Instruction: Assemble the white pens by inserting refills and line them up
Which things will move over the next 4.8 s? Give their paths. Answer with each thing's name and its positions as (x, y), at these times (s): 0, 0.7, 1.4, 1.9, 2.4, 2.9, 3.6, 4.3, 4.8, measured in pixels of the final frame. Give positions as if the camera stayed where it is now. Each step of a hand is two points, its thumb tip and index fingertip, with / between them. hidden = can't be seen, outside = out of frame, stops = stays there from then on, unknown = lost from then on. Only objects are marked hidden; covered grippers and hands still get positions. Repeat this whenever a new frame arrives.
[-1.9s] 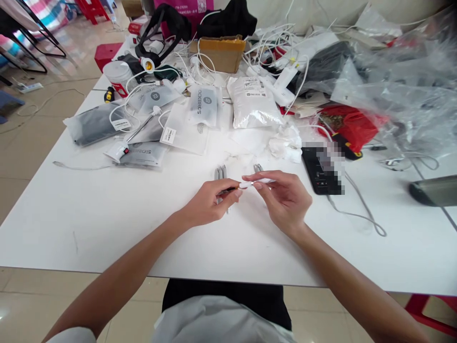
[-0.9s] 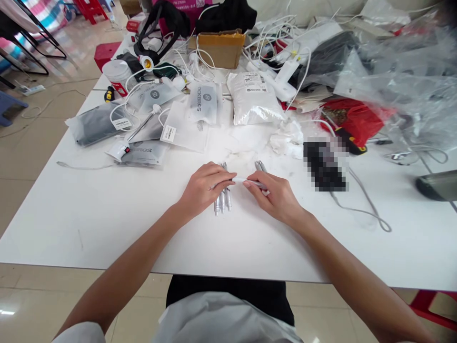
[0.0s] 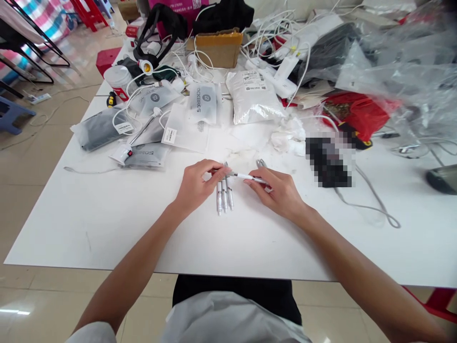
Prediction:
white pen with grey grip: (237, 175) (243, 175) (250, 172) (259, 166) (258, 170) (299, 162) (298, 157) (250, 183) (233, 193)
left hand: (232, 170)/(229, 170) (234, 174)/(230, 170) (236, 178)/(233, 171) (239, 176)/(238, 174) (238, 182)/(242, 180) (232, 175)/(237, 174) (230, 175)/(235, 175) (226, 171)/(230, 158) (234, 180)/(237, 167)
right hand: (248, 183)/(249, 182) (253, 177)/(252, 184) (267, 161)/(266, 171) (276, 158)/(276, 164) (276, 156)/(281, 168) (350, 130)/(322, 163) (340, 134)/(313, 162) (248, 191)/(249, 184) (235, 213)/(228, 194)

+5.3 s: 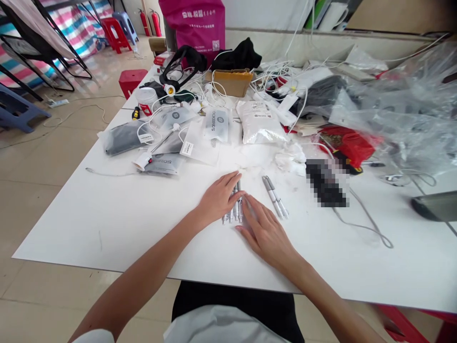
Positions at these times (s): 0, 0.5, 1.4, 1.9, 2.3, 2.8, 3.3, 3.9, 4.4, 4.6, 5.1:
white pen with grey grip: (272, 197) (272, 197) (269, 191) (276, 188) (259, 196) (252, 190) (251, 190) (249, 191) (240, 168) (242, 171) (246, 176)
left hand: (245, 192)/(245, 176) (242, 188)/(244, 178) (247, 197)/(249, 193) (244, 190)/(246, 187) (250, 197)/(255, 193) (250, 193)/(250, 187) (245, 189)/(250, 185) (245, 192)/(247, 195) (231, 178)/(230, 174) (234, 178)/(238, 179) (238, 182)/(241, 185)
right hand: (240, 226)/(240, 200) (284, 184)/(302, 168) (263, 180)/(268, 183) (263, 187)/(273, 182) (257, 196)/(253, 199) (255, 193)/(249, 190) (255, 192)/(252, 189) (265, 190)/(253, 192) (283, 170)/(307, 154) (284, 171)/(302, 158) (270, 175)/(280, 163)

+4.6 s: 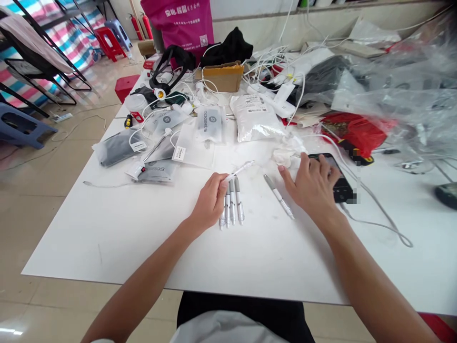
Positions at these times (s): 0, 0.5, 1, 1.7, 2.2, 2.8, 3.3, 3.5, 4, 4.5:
white pen with grey grip: (234, 173) (239, 179) (242, 185) (251, 187) (259, 182) (256, 182) (256, 183) (253, 186) (246, 179) (241, 178)
left hand: (226, 182)/(232, 183) (230, 186)/(235, 189) (237, 191)/(236, 189) (241, 194)/(241, 192) (239, 195)/(244, 192) (235, 194)/(244, 191) (237, 195)/(243, 189) (242, 197)/(243, 189) (234, 191)/(237, 192) (233, 192)/(235, 192)
right hand: (282, 169)/(302, 153) (266, 175)/(277, 161) (252, 194)/(257, 175) (256, 190)/(259, 185) (274, 182)/(273, 177) (269, 174)/(268, 179) (271, 180)/(270, 179) (264, 185)/(265, 182) (252, 175)/(247, 172) (246, 173)/(244, 171)

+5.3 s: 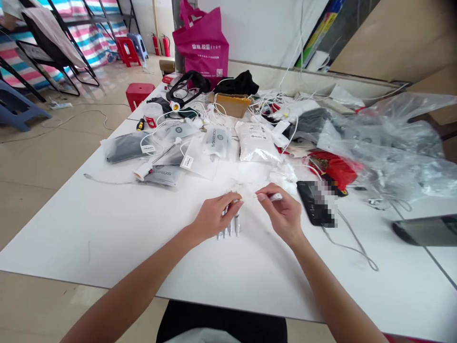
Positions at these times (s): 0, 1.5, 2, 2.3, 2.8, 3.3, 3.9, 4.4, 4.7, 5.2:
white pen with grey grip: (257, 197) (250, 207) (250, 204) (250, 203) (248, 203) (250, 196) (249, 195) (244, 195) (245, 193) (259, 189)
left hand: (241, 204)/(241, 205) (244, 209)/(245, 209) (240, 204)/(249, 194) (240, 206)/(243, 196) (243, 207)/(243, 197) (237, 199)/(236, 196) (236, 197)/(233, 195) (234, 195)/(232, 193) (237, 188)/(237, 190) (248, 177)/(244, 181)
right hand: (260, 196)/(257, 197) (250, 206)/(247, 206) (251, 203)/(249, 205) (254, 199)/(253, 202) (251, 202)/(248, 204) (263, 193)/(261, 197) (264, 192)/(263, 197) (257, 194)/(255, 200) (256, 195)/(252, 201) (267, 190)/(259, 201)

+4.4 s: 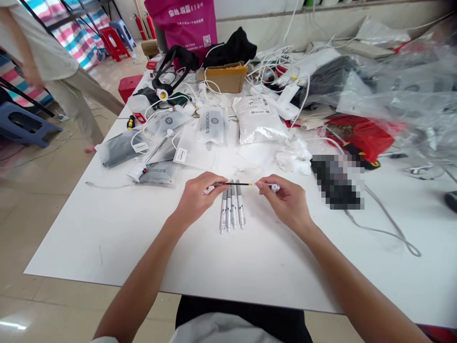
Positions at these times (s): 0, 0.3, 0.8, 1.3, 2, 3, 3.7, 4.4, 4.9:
white pen with grey grip: (243, 186) (242, 184) (256, 178) (254, 175) (258, 192) (258, 201) stops
left hand: (229, 188)/(228, 185) (230, 181)/(232, 182) (239, 167)/(236, 171) (234, 167)/(232, 170) (248, 197)/(251, 195) (250, 204)/(255, 204) (251, 201)/(254, 198) (252, 202)/(255, 201) (250, 209)/(265, 196)
right hand: (257, 183)/(256, 189) (255, 184)/(253, 191) (266, 178)/(259, 190) (271, 175)/(261, 185) (261, 189)/(256, 194) (251, 200)/(263, 196) (340, 160)/(307, 191) (318, 168)/(298, 196) (279, 181)/(264, 199)

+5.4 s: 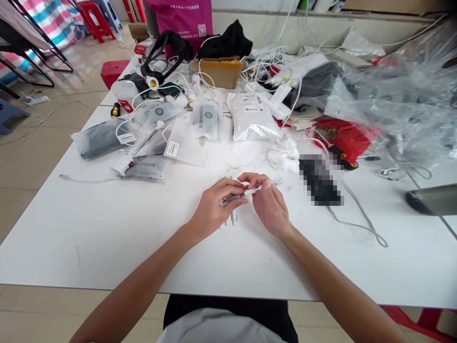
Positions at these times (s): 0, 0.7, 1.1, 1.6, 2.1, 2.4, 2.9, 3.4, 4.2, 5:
white pen with grey grip: (251, 191) (248, 186) (250, 187) (248, 187) (234, 173) (235, 175) (238, 178) (241, 179) (240, 181) (251, 193)
left hand: (249, 201)/(248, 196) (246, 194)/(245, 190) (247, 196)/(245, 192) (247, 195)/(244, 191) (232, 182)/(232, 182) (234, 183)/(235, 185) (230, 182)/(235, 193) (235, 184)/(238, 196) (240, 189)/(232, 193) (244, 195)/(248, 207)
right hand: (268, 180)/(249, 190) (256, 187)/(255, 172) (254, 186)/(258, 172) (249, 190)/(253, 183) (302, 194)/(319, 179) (310, 206)/(330, 193) (308, 203)/(327, 191) (309, 202)/(328, 193) (303, 205)/(324, 188) unknown

